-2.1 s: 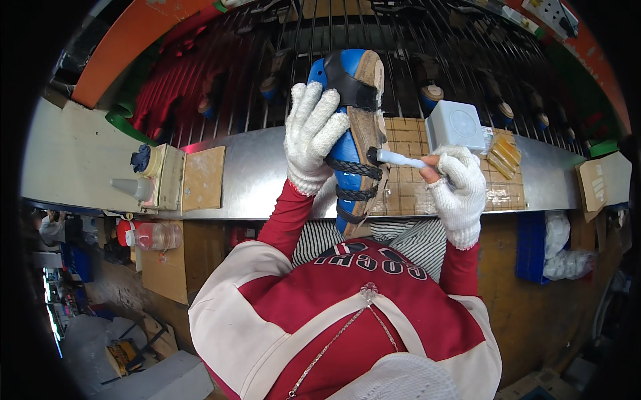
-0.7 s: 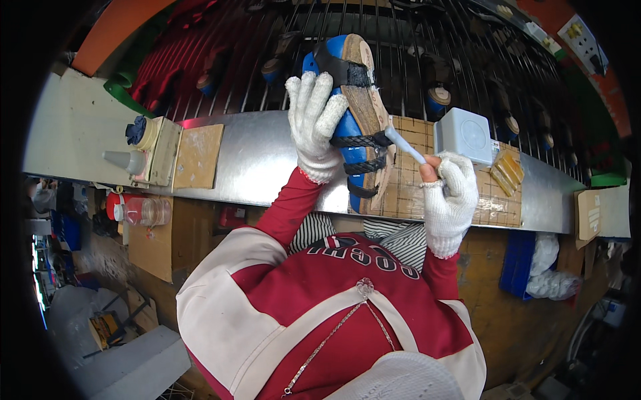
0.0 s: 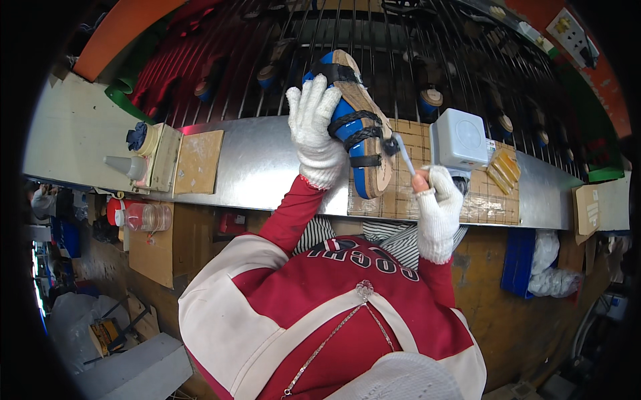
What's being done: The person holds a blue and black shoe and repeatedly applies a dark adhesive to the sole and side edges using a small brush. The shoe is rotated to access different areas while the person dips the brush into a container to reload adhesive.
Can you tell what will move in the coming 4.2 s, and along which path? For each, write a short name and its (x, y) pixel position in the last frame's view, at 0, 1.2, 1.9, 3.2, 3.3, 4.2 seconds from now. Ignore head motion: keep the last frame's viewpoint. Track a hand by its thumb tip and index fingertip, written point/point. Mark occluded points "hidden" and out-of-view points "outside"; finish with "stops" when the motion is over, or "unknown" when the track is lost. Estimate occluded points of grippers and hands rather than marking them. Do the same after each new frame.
black-strapped sandal on a blue last: (356, 122) (354, 121) (379, 127) (361, 164) (355, 164) (401, 177)
small pale blue glue brush: (405, 155) (398, 157) (414, 133) (468, 195) (467, 194) (438, 168)
left hand: (354, 114)/(339, 88) (345, 118)/(334, 90) (374, 152)/(361, 108) (336, 140)/(368, 141) (328, 139)/(363, 144) (394, 163)/(402, 155)
right hand: (412, 177)/(411, 174) (407, 178)/(410, 173) (417, 149)/(422, 140) (476, 212)/(480, 213) (476, 211)/(479, 210) (448, 187)/(457, 178)

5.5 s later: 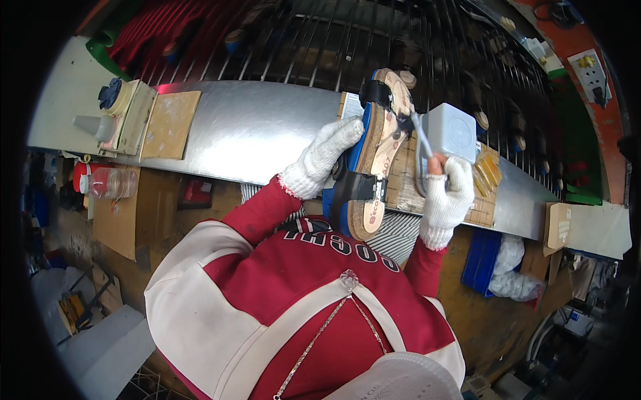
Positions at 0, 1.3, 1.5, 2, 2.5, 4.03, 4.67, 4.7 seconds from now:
black-strapped sandal on a blue last: (373, 152) (369, 129) (369, 125) (355, 128) (345, 129) (350, 205) (341, 129) (339, 130)
small pale blue glue brush: (423, 137) (394, 161) (393, 167) (394, 172) (388, 159) (372, 176) (362, 147) (374, 132)
left hand: (356, 120)/(379, 123) (358, 100)/(367, 97) (362, 92)/(370, 95) (340, 96)/(351, 94) (342, 99)/(339, 94) (349, 182)/(370, 190) (303, 111)/(346, 113) (302, 113)/(345, 114)
right hand: (426, 160)/(431, 158) (404, 176)/(413, 167) (403, 180)/(413, 172) (404, 185)/(408, 179) (401, 177)/(410, 168) (391, 172)/(393, 156) (380, 167)/(391, 165) (389, 155)/(401, 152)

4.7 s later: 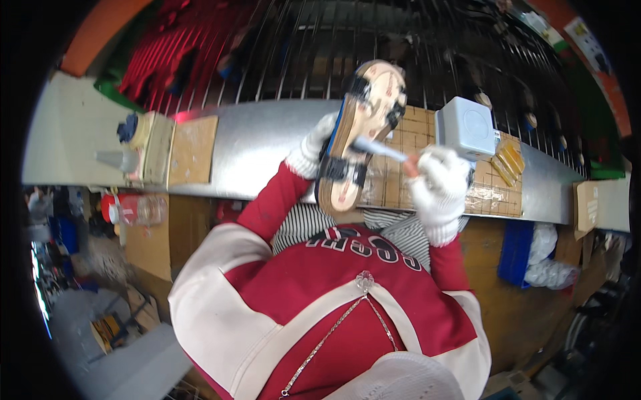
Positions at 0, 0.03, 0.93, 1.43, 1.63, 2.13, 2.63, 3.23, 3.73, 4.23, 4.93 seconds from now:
black-strapped sandal on a blue last: (361, 135) (359, 137) (312, 40) stops
black-strapped sandal on a blue last: (394, 50) (394, 50) (394, 50) (388, 72) (378, 112) (343, 124) (349, 137) (423, 161) (401, 162) (397, 156) (397, 150)
small pale blue glue brush: (384, 150) (393, 134) (386, 54) (434, 52) (472, 94) (470, 184) (468, 191) (458, 164) (447, 120) (440, 132) (442, 114)
left hand: (322, 122)/(364, 119) (321, 124)/(363, 119) (295, 52)/(312, 51) (341, 68)/(349, 79) (356, 115)/(388, 100) (367, 162)/(353, 99) (382, 157)/(358, 99) (416, 154)/(419, 131) (399, 164)/(406, 156) (392, 154)/(401, 151) (393, 147)/(399, 138)
right hand: (404, 168)/(414, 164) (411, 154)/(421, 151) (376, 70)/(394, 73) (408, 66)/(423, 73) (444, 118)/(450, 123) (475, 203)/(480, 204) (476, 200)/(474, 203) (466, 183)/(475, 174) (457, 143)/(465, 136) (455, 148)/(463, 138) (462, 134)/(472, 125)

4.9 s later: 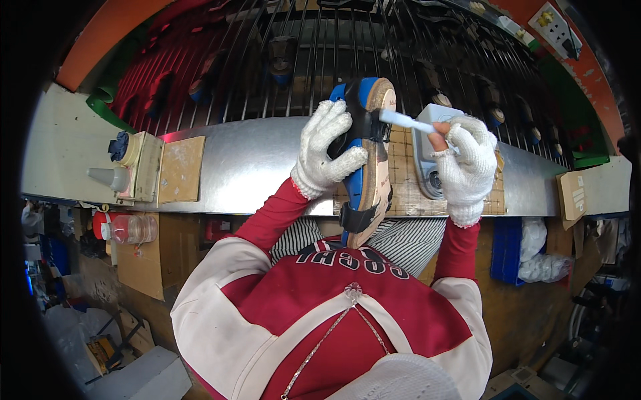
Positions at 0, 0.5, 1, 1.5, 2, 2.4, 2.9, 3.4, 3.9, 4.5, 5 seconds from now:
black-strapped sandal on a blue last: (366, 160) (369, 160) (358, 150) (358, 154) (353, 147) (354, 146) (361, 161) (363, 160) (357, 157) (362, 151) (368, 146)
small pale blue glue brush: (408, 122) (404, 149) (394, 173) (395, 141) (389, 173) (386, 173) (391, 178) (400, 195) (398, 188) (406, 177) (409, 178)
left hand: (364, 159)/(367, 149) (364, 151)/(351, 113) (351, 142)/(356, 136) (356, 151)/(360, 147) (350, 136)/(353, 129) (353, 141)/(347, 121) (366, 159)/(353, 119) (354, 150)/(361, 135) (347, 147)/(352, 126) (352, 145)/(353, 114) (360, 144)/(353, 100)
right hand: (428, 140)/(437, 130) (422, 154)/(425, 144) (408, 188)/(408, 184) (410, 160)/(418, 152) (398, 184)/(401, 176) (404, 190)/(409, 181) (407, 205)/(410, 198) (408, 214)/(409, 209) (406, 205)/(411, 197) (413, 199)/(419, 192) (413, 195)/(419, 187)

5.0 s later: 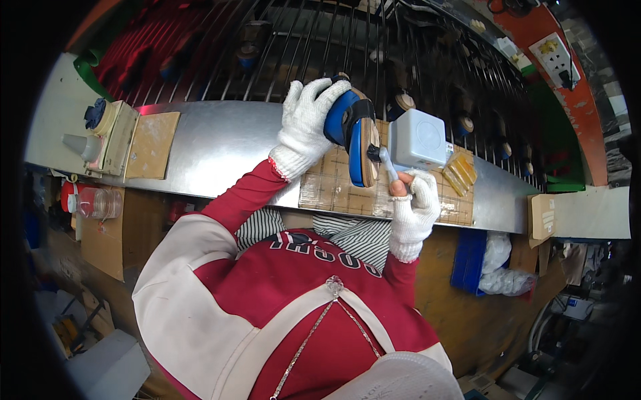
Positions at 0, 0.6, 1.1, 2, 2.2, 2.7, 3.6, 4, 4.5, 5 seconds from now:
black-strapped sandal on a blue last: (353, 130) (368, 129) (371, 168) (349, 166) (332, 165) (348, 177) (350, 174) (346, 171) (353, 172) (358, 173)
small pale blue glue brush: (389, 165) (405, 144) (406, 140) (423, 197) (420, 194) (421, 196) (394, 135) (392, 151) (402, 148) (410, 147)
left hand: (344, 127)/(348, 83) (358, 170)/(360, 112) (360, 222)/(381, 179) (324, 129)/(362, 134) (293, 120)/(354, 137) (330, 137)/(354, 150) (351, 170)/(347, 155) (348, 153)/(351, 145) (354, 149)/(359, 144) (355, 142)/(364, 142)
right hand: (391, 181)/(397, 175) (404, 160)/(410, 154) (406, 152)/(411, 145) (429, 216)/(432, 217) (428, 211)/(432, 211) (429, 205)/(426, 212) (404, 158)/(412, 152) (401, 167)/(409, 160) (415, 167)/(425, 161) (413, 166)/(422, 161)

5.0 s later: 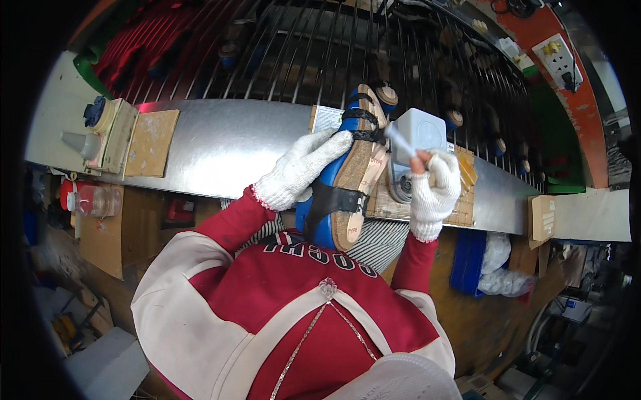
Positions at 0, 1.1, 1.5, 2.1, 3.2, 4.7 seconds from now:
black-strapped sandal on a blue last: (349, 168) (342, 158) (338, 151) (340, 147) (338, 166) (328, 152)
small pale blue glue brush: (403, 142) (384, 146) (375, 161) (370, 173) (390, 155) (371, 177)
left hand: (345, 136)/(355, 138) (341, 133)/(342, 127) (343, 127)/(339, 119) (344, 125)/(337, 114) (337, 131)/(341, 126) (321, 115)/(342, 127)
right hand: (406, 161)/(414, 156) (396, 165)/(405, 160) (390, 178)/(399, 171) (387, 186)/(395, 177) (396, 177)/(400, 173) (379, 187)/(386, 176)

